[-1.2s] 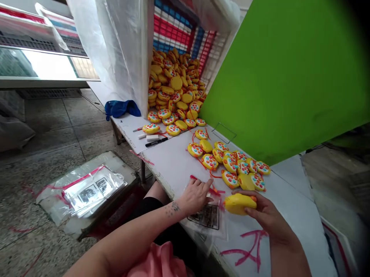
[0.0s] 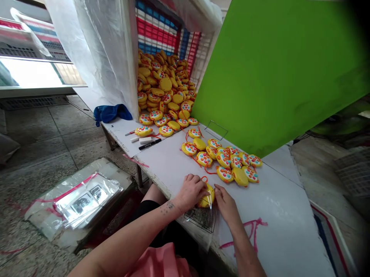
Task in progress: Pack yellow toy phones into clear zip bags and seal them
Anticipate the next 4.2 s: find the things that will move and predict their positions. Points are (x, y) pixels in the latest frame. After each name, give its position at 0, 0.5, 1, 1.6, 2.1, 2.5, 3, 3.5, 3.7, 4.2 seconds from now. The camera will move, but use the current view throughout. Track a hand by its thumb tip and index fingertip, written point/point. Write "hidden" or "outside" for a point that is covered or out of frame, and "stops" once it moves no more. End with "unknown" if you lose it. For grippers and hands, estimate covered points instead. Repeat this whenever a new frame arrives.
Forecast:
yellow toy phone: (205, 197) (205, 213) (205, 210) (203, 210) stops
yellow toy phone: hidden hidden hidden (291, 194) (291, 194) (291, 194) (291, 194) (270, 188) (226, 171) (168, 172)
pink peel-off strip: hidden hidden hidden hidden (231, 191) (285, 221) (286, 235) (298, 209) (253, 186) (178, 179)
left hand: (210, 194)/(206, 189) (213, 192)/(211, 184) (204, 182)/(202, 187) (206, 185)/(209, 187) (201, 184)/(204, 184) (202, 183)/(202, 184) (200, 183)/(202, 184) (198, 190)/(199, 172) (193, 182)/(186, 160) (167, 174)/(163, 162)
right hand: (218, 189)/(215, 185) (225, 189)/(227, 179) (223, 191)/(223, 179) (208, 183)/(204, 170) (248, 197)/(246, 194) (287, 207)/(293, 203) (290, 218)/(290, 218) (295, 185)/(297, 187) (245, 162)/(246, 161) (172, 158)/(173, 158)

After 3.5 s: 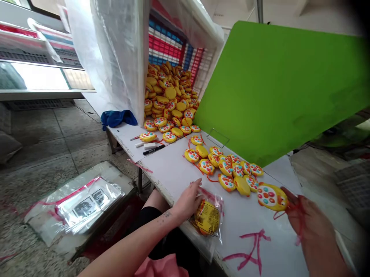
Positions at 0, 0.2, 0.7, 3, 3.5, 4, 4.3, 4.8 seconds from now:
yellow toy phone: (272, 197) (229, 178) (171, 178) (170, 177) (170, 177) (173, 175) (171, 184) (178, 199)
black marker pen: (154, 149) (154, 149) (154, 149) hidden hidden (241, 215) (238, 213) (215, 212)
black pen cap: hidden hidden hidden hidden hidden (168, 169) (159, 180) (160, 195)
pink peel-off strip: (300, 219) (255, 194) (181, 185) hidden hidden hidden hidden hidden
left hand: (201, 197)/(202, 179) (196, 189)/(190, 167) (171, 180)/(167, 168) (197, 256)/(182, 253) unknown
right hand: (297, 195)/(299, 198) (247, 171)/(248, 169) (176, 164)/(176, 164) unknown

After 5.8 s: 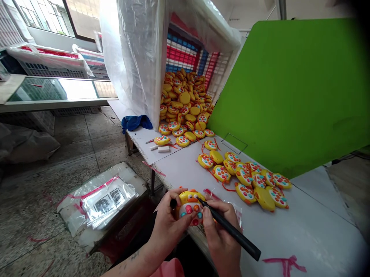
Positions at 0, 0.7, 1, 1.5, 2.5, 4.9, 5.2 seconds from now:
yellow toy phone: (191, 208) (191, 208) (190, 208) (190, 208) (196, 180) stops
black marker pen: (228, 227) (228, 226) (228, 226) (228, 225) (249, 225) (177, 165) (170, 156)
black pen cap: (173, 203) (173, 203) (173, 204) (173, 203) (190, 171) hidden hidden
left hand: (194, 209)/(181, 207) (194, 211)/(180, 208) (194, 211)/(180, 208) (193, 211)/(179, 208) (198, 177)/(192, 176) (172, 168)/(176, 166) (171, 160)/(173, 155)
right hand: (208, 211)/(209, 206) (207, 214)/(208, 206) (206, 214)/(207, 205) (206, 213)/(207, 206) (241, 217)/(236, 208) unknown

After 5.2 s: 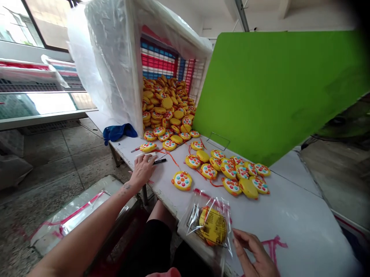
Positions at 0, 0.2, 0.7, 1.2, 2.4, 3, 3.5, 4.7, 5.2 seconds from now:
yellow toy phone: (212, 226) (212, 226) (215, 229) (215, 248) (203, 225) (236, 243) outside hidden hidden
clear plastic bag: (210, 222) (210, 222) (214, 225) (212, 246) (203, 223) (233, 241) outside hidden hidden
yellow toy phone: (182, 181) (182, 181) (182, 181) (182, 181) (182, 181) (182, 181) (182, 181) (242, 203) (231, 198)
clear plastic bag: hidden hidden hidden (223, 207) (223, 207) (223, 207) (223, 207) (225, 213) (230, 210)
left hand: (157, 166)/(159, 160) (182, 184)/(181, 186) (207, 200)/(203, 201) (197, 213)/(199, 215) (188, 199)/(188, 206) (208, 211)/(211, 211) (210, 228)/(211, 207) (215, 213)/(211, 207) (216, 210)/(217, 209)
right hand: (235, 242)/(234, 232) (234, 224)/(233, 218) (233, 213)/(229, 212) (241, 230)/(238, 225) (225, 220)/(220, 225) (263, 239)/(254, 242) outside (247, 196)/(244, 190) (239, 194)/(236, 186)

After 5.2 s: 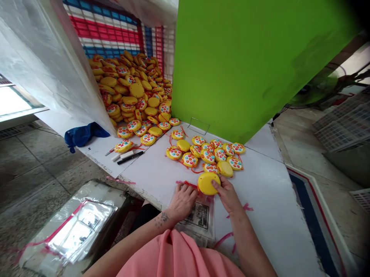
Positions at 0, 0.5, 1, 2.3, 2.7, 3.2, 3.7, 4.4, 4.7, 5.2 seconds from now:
yellow toy phone: (209, 183) (196, 197) (195, 194) (193, 208) stops
pink peel-off strip: hidden hidden hidden hidden hidden (227, 192) (222, 194) (212, 190) (202, 186) (202, 184)
left hand: (196, 197)/(198, 196) (197, 197)/(197, 194) (197, 197)/(196, 194) (191, 186)/(190, 189) (195, 188)/(197, 187) (189, 188)/(191, 188) stops
right hand: (213, 181)/(212, 172) (195, 181)/(191, 180) (205, 193)/(201, 183) (199, 187)/(193, 179) (195, 184)/(190, 173) (239, 192)/(238, 190) (233, 192)/(231, 186) (216, 187)/(214, 182) (208, 187)/(206, 181) (213, 184)/(211, 185)

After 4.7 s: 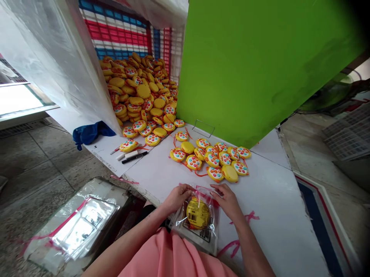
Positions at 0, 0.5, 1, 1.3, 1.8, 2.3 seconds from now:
pink peel-off strip: (206, 189) (206, 188) (202, 187) (219, 203) (263, 244) (263, 244)
right hand: (212, 191)/(210, 185) (217, 188)/(215, 189) (209, 188)/(208, 189) (231, 189)/(229, 189) (301, 239)/(291, 222) (207, 195)/(205, 191)

